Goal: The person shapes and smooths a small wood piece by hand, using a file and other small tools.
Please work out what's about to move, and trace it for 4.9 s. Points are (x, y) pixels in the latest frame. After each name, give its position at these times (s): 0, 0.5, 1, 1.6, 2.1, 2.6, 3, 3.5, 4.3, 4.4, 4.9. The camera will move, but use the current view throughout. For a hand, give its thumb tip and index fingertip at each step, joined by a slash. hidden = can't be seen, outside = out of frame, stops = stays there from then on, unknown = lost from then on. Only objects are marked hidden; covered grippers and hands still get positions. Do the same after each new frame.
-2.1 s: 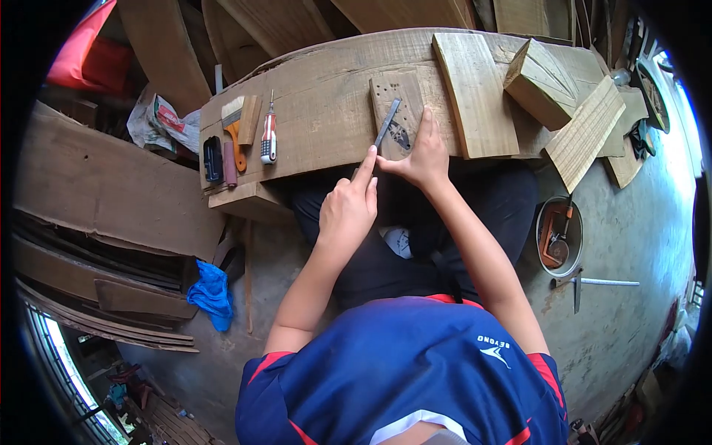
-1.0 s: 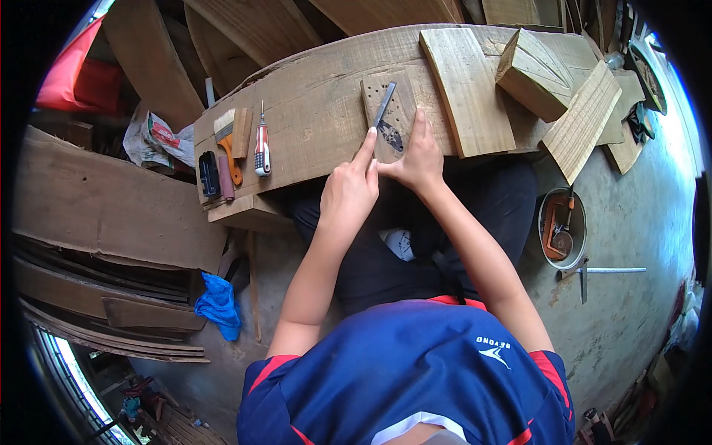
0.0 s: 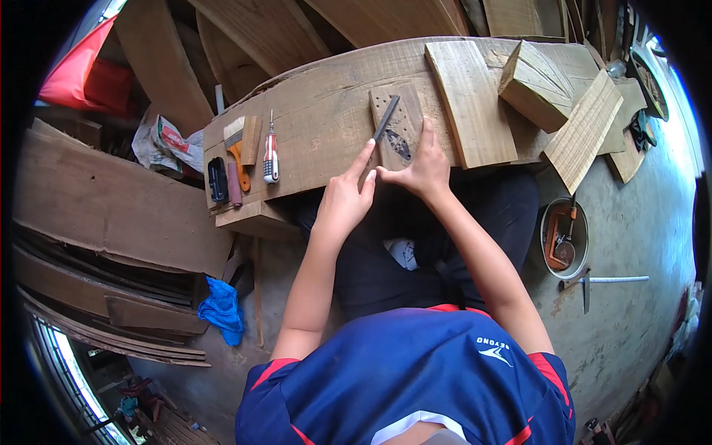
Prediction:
metal hand file: (385, 121) (382, 127) (381, 128) (383, 137) (381, 135) (380, 134) (378, 135) (373, 147) (374, 145) (373, 147) (371, 156)
left hand: (372, 177)/(370, 141) (371, 184)/(368, 148) (373, 186)/(367, 150) (378, 194)/(372, 159) (376, 192)/(371, 156) (373, 196)/(368, 157) (366, 202)/(364, 159) (366, 215)/(361, 171) (362, 212)/(360, 168) (362, 213)/(359, 170) (358, 222)/(358, 180)

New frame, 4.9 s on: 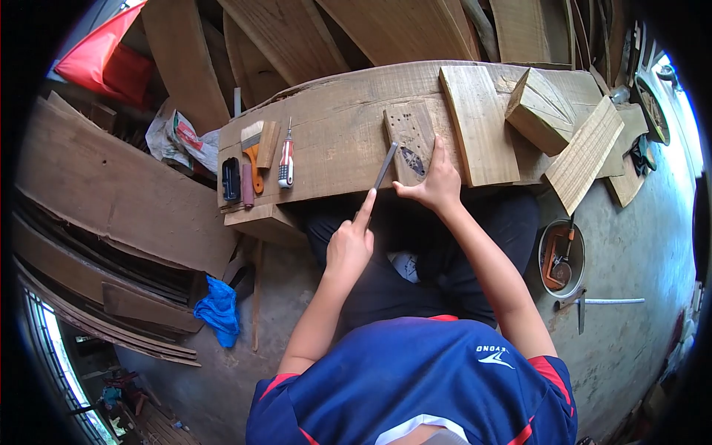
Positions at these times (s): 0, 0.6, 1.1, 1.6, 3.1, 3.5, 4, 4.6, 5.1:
metal hand file: (384, 169) (386, 175) (390, 171) (393, 178) (397, 170) (397, 169) (403, 158) (403, 155) (398, 145)
left hand: (366, 231)/(370, 190) (370, 222)/(368, 192) (371, 218)/(374, 188) (372, 227)/(375, 196) (377, 218)/(381, 187) (377, 218)/(381, 187) (384, 207)/(387, 177) (389, 204)/(388, 174) (387, 194)/(385, 163)

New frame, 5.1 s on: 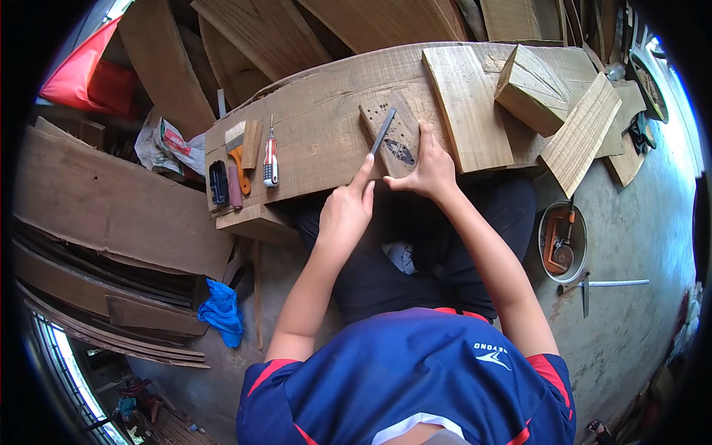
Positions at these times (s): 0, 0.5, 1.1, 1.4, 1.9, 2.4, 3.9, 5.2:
metal hand file: (380, 135) (398, 123) (395, 128) (381, 140) (380, 147) (380, 137) (392, 120) (395, 138)
left hand: (372, 186)/(368, 155) (386, 172)/(384, 141) (383, 179)/(382, 147) (371, 191)/(368, 160) (370, 200)/(366, 168) (370, 190)/(368, 157) (380, 171)/(377, 141) (384, 190)/(382, 160)

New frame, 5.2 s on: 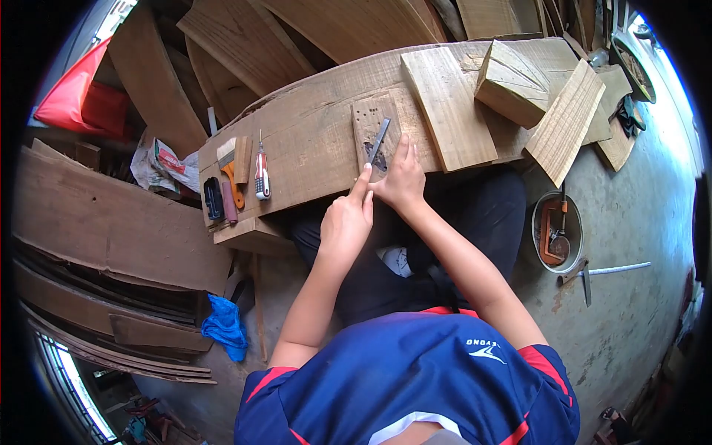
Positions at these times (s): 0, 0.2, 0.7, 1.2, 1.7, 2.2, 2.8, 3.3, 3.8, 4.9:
metal hand file: (377, 144) (383, 128) (386, 118) (374, 146) (369, 132) (376, 126) (371, 138) (369, 129) (360, 130) (357, 141)
left hand: (371, 195)/(367, 165) (375, 181)/(370, 152) (377, 167)/(375, 139) (365, 196)/(361, 166) (362, 183)/(358, 154) (366, 175)/(364, 147) (362, 189)/(359, 159) (363, 179)/(357, 149) (356, 179)/(350, 149) (354, 192)/(346, 163)
right hand: (367, 180)/(408, 133) (373, 169)/(407, 133) (375, 164)/(408, 132) (361, 181)/(407, 134) stops

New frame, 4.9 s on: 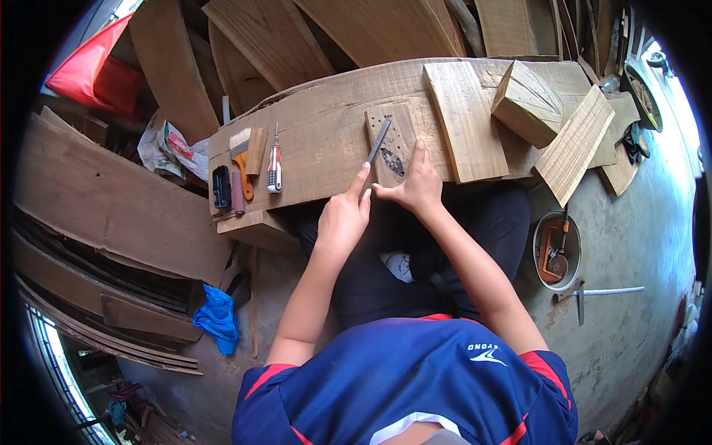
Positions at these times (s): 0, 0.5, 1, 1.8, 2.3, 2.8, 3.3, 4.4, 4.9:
metal hand file: (377, 144) (385, 134) (387, 128) (381, 149) (383, 141) (389, 130) (388, 130) (394, 123) (375, 146)
left hand: (369, 194)/(364, 164) (378, 183)/(374, 153) (378, 176)/(375, 146) (369, 199)/(368, 168) (372, 190)/(371, 160) (377, 180)/(376, 150) (377, 180)/(375, 151) (381, 171)/(380, 142) (364, 198)/(362, 166)

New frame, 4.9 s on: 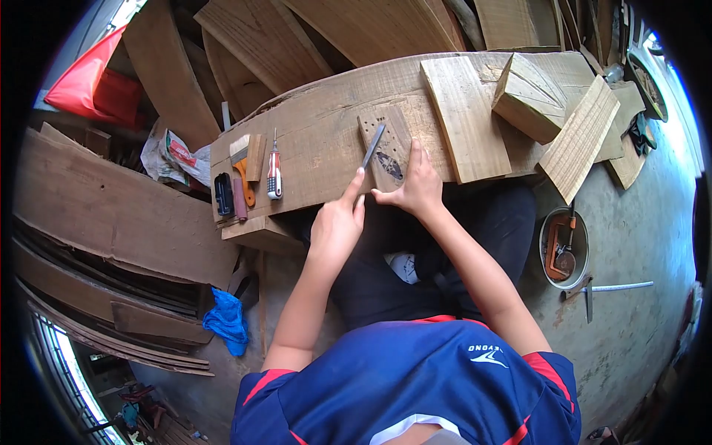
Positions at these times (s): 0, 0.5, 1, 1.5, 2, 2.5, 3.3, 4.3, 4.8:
left hand: (362, 202)/(359, 170) (365, 201)/(363, 169) (364, 200)/(362, 168) (362, 207)/(359, 176) (365, 204)/(363, 174) (369, 195)/(367, 166) (373, 193)/(369, 160) (373, 206)/(370, 175) (370, 206)/(367, 173)

